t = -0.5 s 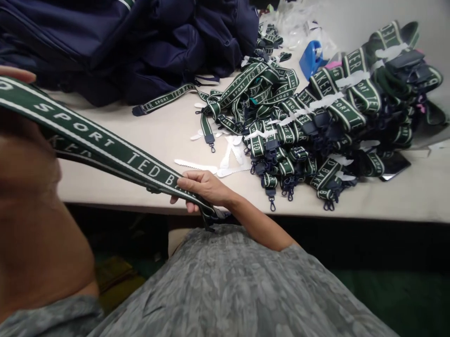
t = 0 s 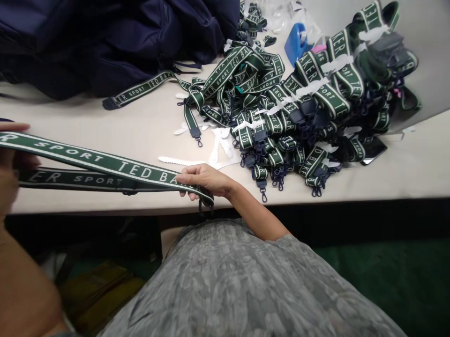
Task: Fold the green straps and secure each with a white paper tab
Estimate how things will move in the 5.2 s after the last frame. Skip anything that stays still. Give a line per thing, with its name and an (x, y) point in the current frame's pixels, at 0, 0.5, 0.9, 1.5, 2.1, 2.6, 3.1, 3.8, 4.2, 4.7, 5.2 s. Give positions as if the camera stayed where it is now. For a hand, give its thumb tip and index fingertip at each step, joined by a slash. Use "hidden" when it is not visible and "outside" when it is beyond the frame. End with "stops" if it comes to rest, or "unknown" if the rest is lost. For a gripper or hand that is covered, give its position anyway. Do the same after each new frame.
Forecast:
green lettered strap: (98, 167) (96, 185) (137, 186) (125, 194) (152, 191) (114, 175) (177, 191) (155, 180) (137, 181) (109, 196) (90, 204)
right hand: (172, 177)/(181, 185) (166, 198)/(165, 195) (176, 193)/(182, 200) (183, 221)/(159, 203) (183, 219)/(166, 200) (172, 204)/(178, 211) (175, 162)/(164, 184) (163, 186)/(157, 183) (158, 196)/(150, 178) (140, 226)/(132, 192) (166, 210)/(154, 209)

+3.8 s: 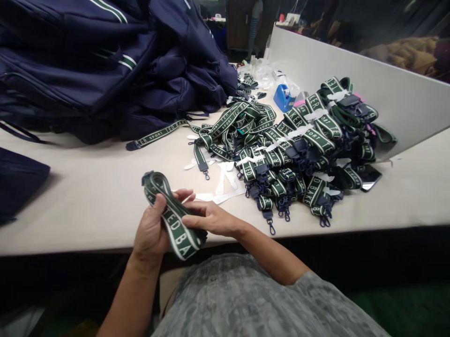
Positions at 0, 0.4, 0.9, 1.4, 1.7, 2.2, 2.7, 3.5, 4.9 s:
green lettered strap: (172, 215) (156, 217) (134, 233) (115, 241) (124, 237) (199, 229) (206, 229) (180, 218) (181, 215)
white paper tab: (220, 183) (220, 183) (220, 183) (220, 183) (220, 183) (220, 183) (220, 183) (222, 173) (177, 211)
left hand: (162, 192)/(175, 195) (133, 193)/(157, 192) (99, 217)/(131, 212) (66, 232)/(96, 209) (106, 224)/(146, 217) (211, 224)/(206, 230) (210, 242)/(208, 242) (181, 224)/(184, 225) (180, 215)/(186, 213)
right hand: (180, 222)/(173, 218) (174, 231)/(167, 213) (159, 264)/(154, 228) (185, 245)/(174, 245) (189, 224)/(184, 208) (192, 213)/(186, 209) (204, 211)/(200, 212) (214, 186)/(221, 178) (196, 216)/(189, 217)

